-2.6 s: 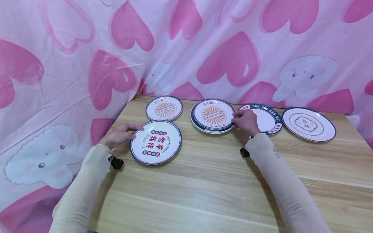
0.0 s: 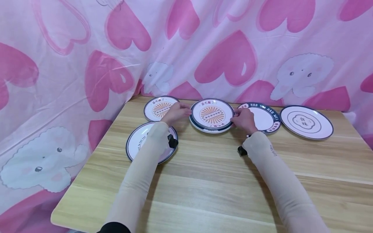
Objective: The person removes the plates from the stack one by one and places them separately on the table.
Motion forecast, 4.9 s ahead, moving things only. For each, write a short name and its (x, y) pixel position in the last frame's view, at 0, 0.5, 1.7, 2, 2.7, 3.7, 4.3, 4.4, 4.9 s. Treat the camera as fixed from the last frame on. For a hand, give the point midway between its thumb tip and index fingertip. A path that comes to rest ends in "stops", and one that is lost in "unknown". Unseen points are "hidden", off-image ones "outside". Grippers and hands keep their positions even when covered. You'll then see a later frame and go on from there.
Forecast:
white plate with orange sunburst: (212, 114) (212, 114) (209, 115) (207, 115) (206, 117) (207, 128) (205, 136) (206, 139) (205, 150)
left hand: (191, 109) (191, 110) (193, 113) (193, 114) (190, 115) (192, 119) (191, 123) (193, 125) (195, 133)

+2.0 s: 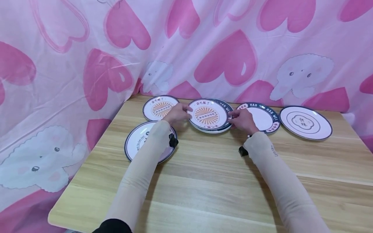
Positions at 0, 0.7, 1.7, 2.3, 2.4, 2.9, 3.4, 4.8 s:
white plate with orange sunburst: (207, 115) (205, 117) (206, 128) (204, 136) (205, 139) (204, 150) (203, 155) (203, 158)
left hand: (192, 114) (190, 115) (191, 118) (190, 123) (192, 125) (194, 132) (194, 137) (195, 141)

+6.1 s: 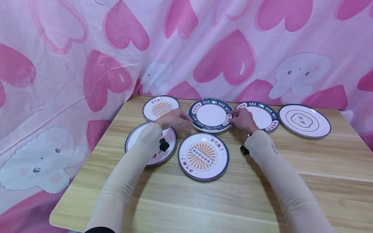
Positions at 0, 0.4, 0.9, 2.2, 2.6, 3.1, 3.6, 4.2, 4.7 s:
plate with dark HAO SHI HAO WEI rim: (211, 115) (211, 115) (211, 114) (213, 113) (215, 113) (219, 114) (222, 114) (227, 117) (235, 123)
right hand: (231, 117) (232, 115) (232, 115) (233, 114) (236, 112) (239, 113) (242, 112) (249, 113) (257, 118)

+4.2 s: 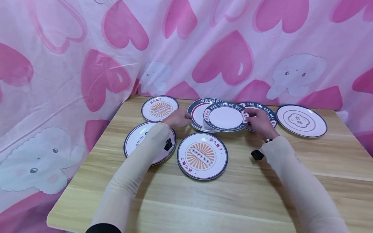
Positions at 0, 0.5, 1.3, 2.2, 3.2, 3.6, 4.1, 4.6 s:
plate with dark HAO SHI HAO WEI rim: (226, 116) (234, 123) (251, 138) (261, 155) (259, 157) stops
right hand: (247, 113) (255, 118) (273, 131) (282, 145) (278, 151) (278, 148) (276, 130) (246, 112)

